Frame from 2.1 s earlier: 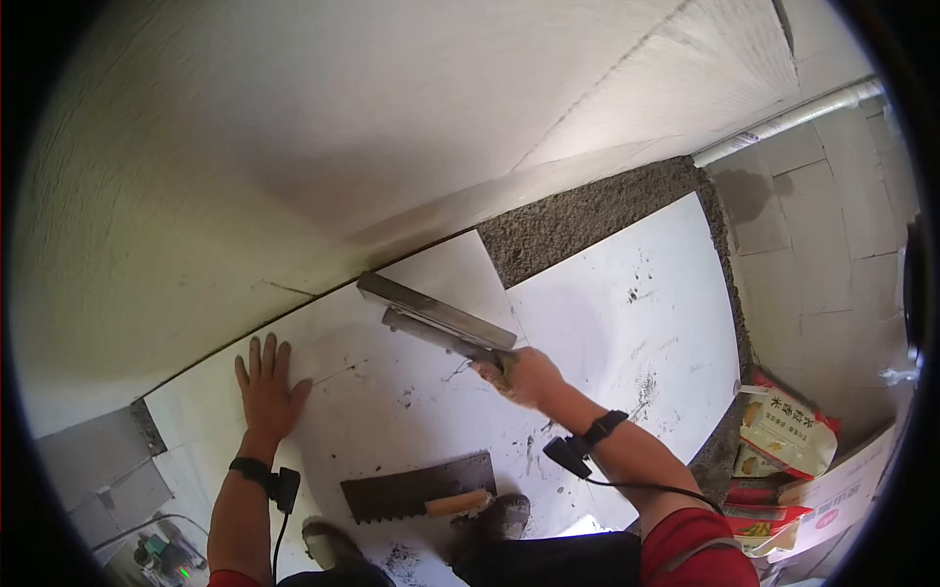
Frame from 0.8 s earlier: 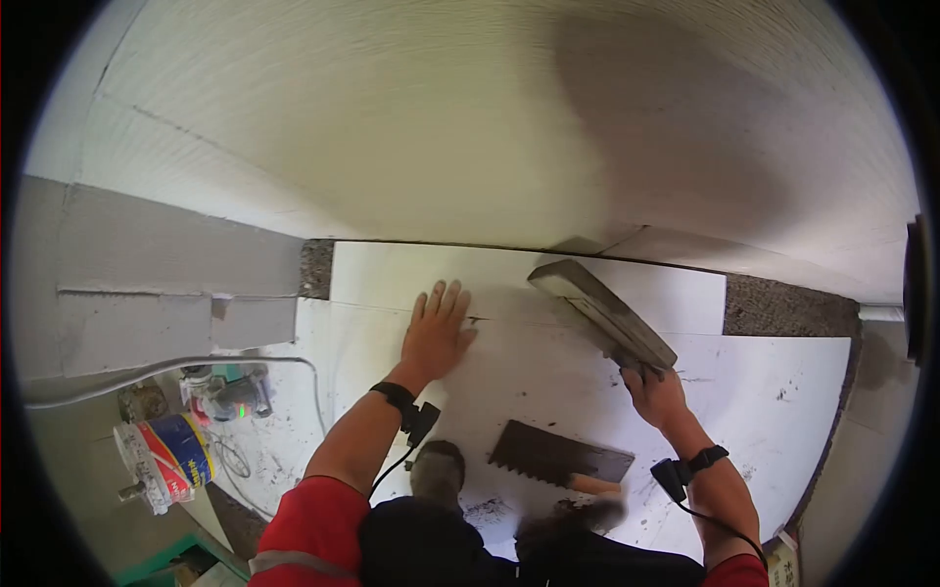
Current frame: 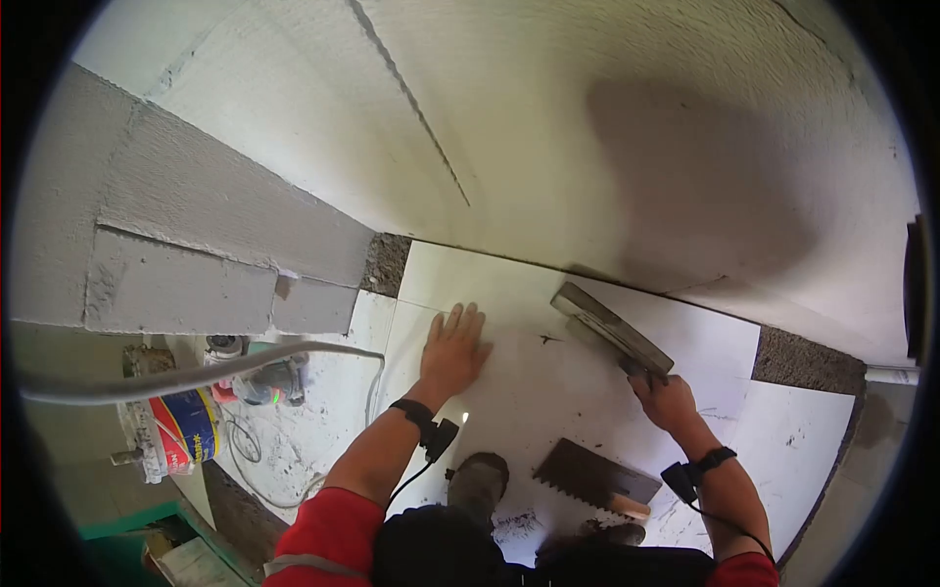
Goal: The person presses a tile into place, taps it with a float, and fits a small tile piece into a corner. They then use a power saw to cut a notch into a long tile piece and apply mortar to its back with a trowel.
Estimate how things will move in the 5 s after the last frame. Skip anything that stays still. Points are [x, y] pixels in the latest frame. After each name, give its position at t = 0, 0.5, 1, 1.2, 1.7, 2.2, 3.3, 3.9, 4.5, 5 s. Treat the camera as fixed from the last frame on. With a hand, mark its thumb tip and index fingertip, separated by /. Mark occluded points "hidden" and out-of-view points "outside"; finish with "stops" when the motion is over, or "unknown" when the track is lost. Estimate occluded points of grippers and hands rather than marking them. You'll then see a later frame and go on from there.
tile tapping float with handle: [613, 330] [595, 318] [621, 368] [636, 374] [609, 356] [631, 383] [581, 354] stops
left hand: [487, 347]/[478, 314] [453, 334]/[439, 304] [455, 369]/[448, 338] [457, 352]/[448, 314] [456, 336]/[434, 301] [552, 370]/[546, 329] [426, 488]/[421, 475] outside unknown
right hand: [638, 381]/[646, 384] [625, 380]/[629, 376] [651, 412]/[659, 433] [660, 418]/[665, 426] [642, 396]/[649, 405] [667, 421]/[670, 428] [738, 461]/[743, 470] unknown

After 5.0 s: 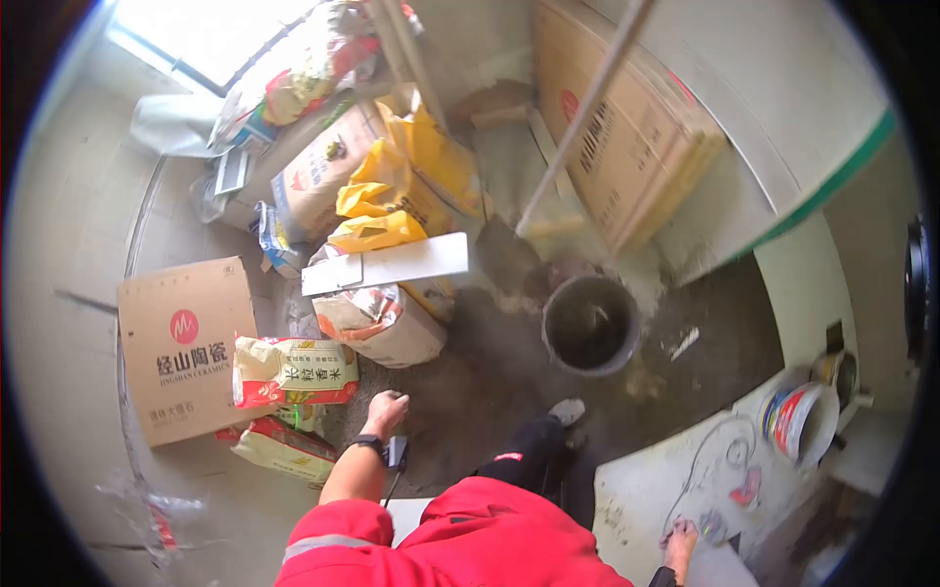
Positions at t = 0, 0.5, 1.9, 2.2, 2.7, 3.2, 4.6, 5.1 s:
small square white tile piece: [332, 274] [332, 274] [571, 382] [631, 579] outside [586, 584] [672, 573] [673, 572]
left hand: [405, 398]/[404, 402] [368, 304]/[357, 303] [554, 359]/[601, 376] [622, 566]/[615, 558] outside/[645, 580] [704, 453]/[702, 453] [718, 473]/[720, 463] [713, 468]/[715, 458]
right hand: [682, 522]/[675, 527] [653, 477]/[659, 479] [548, 445]/[579, 440] outside outside outside/[579, 585] [668, 572]/[661, 571] [665, 573]/[661, 573]

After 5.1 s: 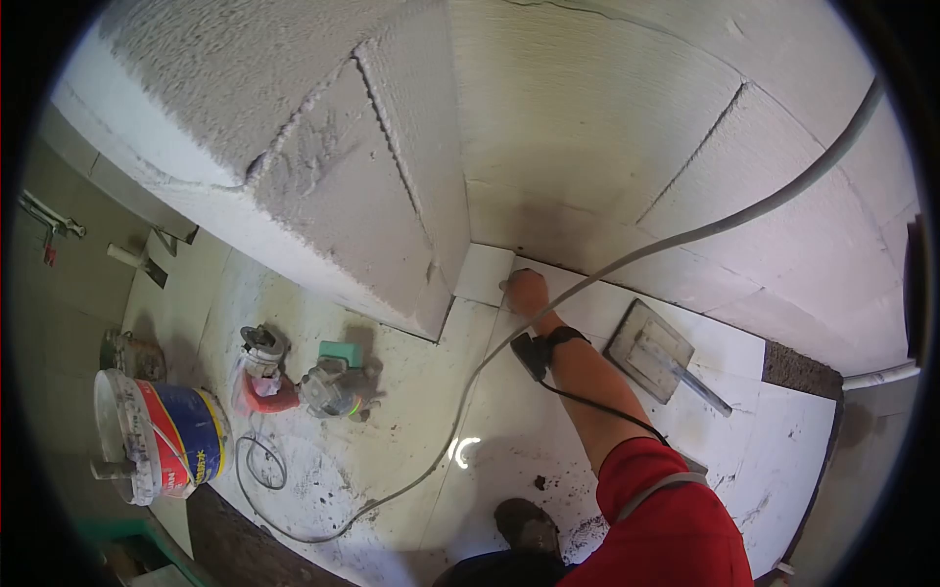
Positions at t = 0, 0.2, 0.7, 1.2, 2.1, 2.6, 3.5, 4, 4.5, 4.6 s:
small square white tile piece: [483, 274] [483, 274] [483, 274] [485, 273] [487, 272] [534, 270] hidden hidden hidden hidden

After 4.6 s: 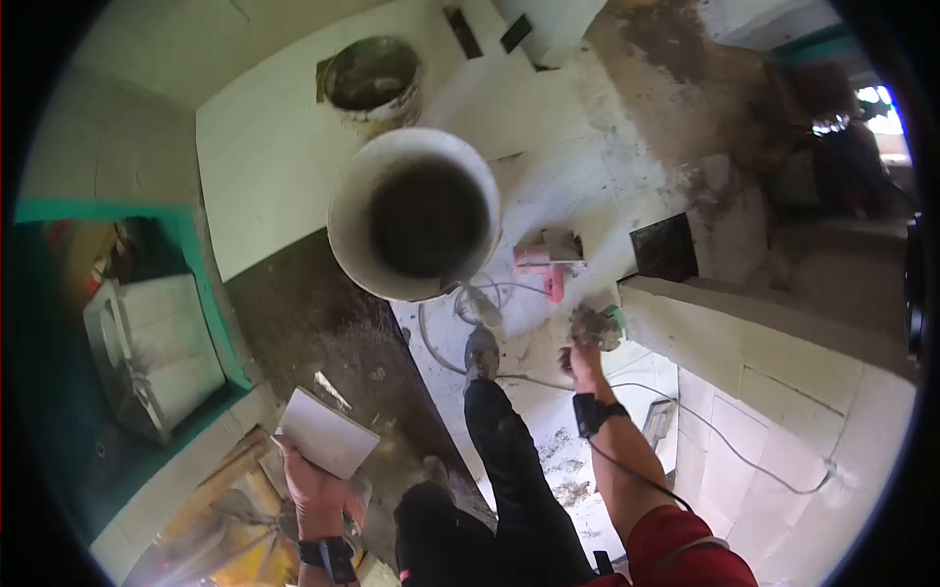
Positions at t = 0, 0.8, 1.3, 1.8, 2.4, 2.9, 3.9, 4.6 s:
small square white tile piece: [327, 433] [347, 477] [324, 464] [335, 444] [353, 404] stops
red-handled corded power saw: [548, 258] [565, 283] [518, 371] [355, 445] [340, 398] stops
left hand: [274, 434]/[304, 412] [325, 468]/[339, 465] [314, 463]/[317, 454] [320, 443]/[329, 441] [338, 404]/[347, 403] stops
right hand: [571, 335]/[566, 338] [557, 301]/[557, 286] [545, 378]/[539, 369] [365, 431]/[361, 429] [339, 394]/[343, 399] [335, 400]/[333, 398] [337, 393]/[340, 395] [333, 392]/[340, 398]

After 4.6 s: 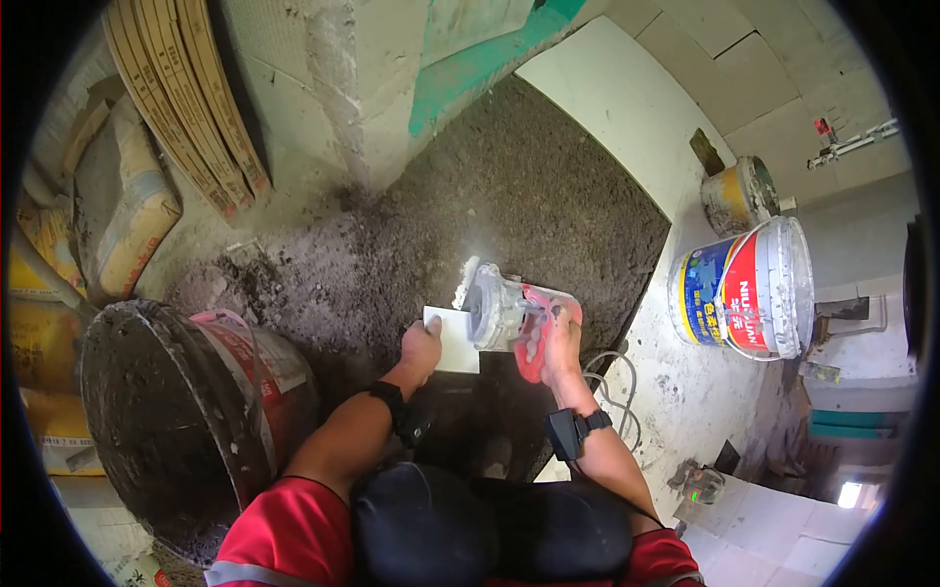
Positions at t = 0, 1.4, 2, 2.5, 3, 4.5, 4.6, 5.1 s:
red-handled corded power saw: [520, 318] [527, 349] [529, 360] [525, 325] [520, 313] [513, 336] [513, 338] [517, 349]
right hand: [559, 302]/[539, 319] [575, 334]/[546, 347] [579, 346]/[547, 347] [563, 312]/[541, 316] [557, 296]/[538, 314] [562, 314]/[540, 326] [563, 316]/[541, 330] [565, 327]/[544, 344]

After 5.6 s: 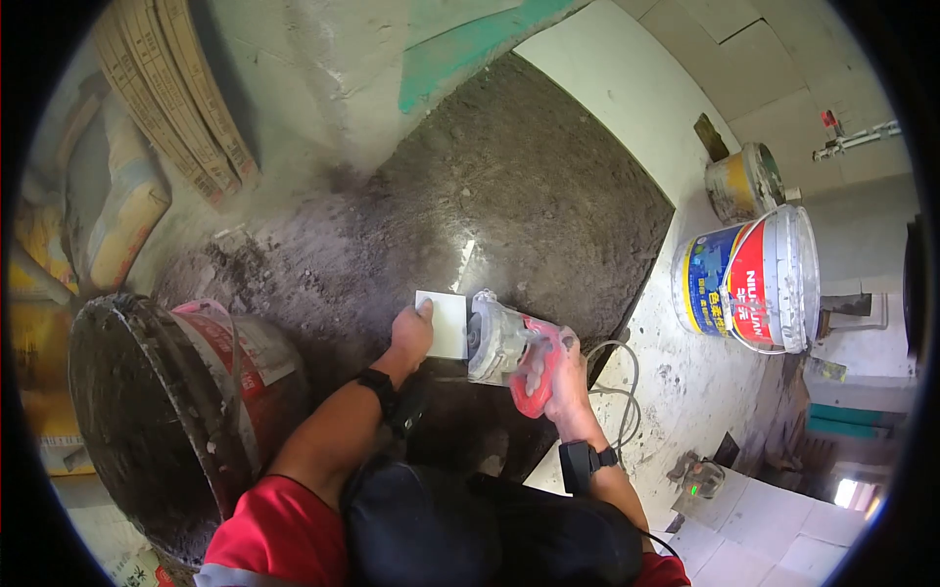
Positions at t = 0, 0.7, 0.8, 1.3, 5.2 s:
small square white tile piece: [441, 326] [437, 320] [429, 299] [414, 266] hidden
red-handled corded power saw: [515, 349] [514, 347] [518, 339] [513, 336] [685, 457]
left hand: [427, 301]/[423, 315] [420, 296]/[425, 315] [410, 281]/[418, 298] [386, 246]/[403, 253] unknown
right hand: [569, 328]/[539, 338] [580, 324]/[549, 335] [596, 317]/[564, 329] [601, 314]/[581, 310] unknown

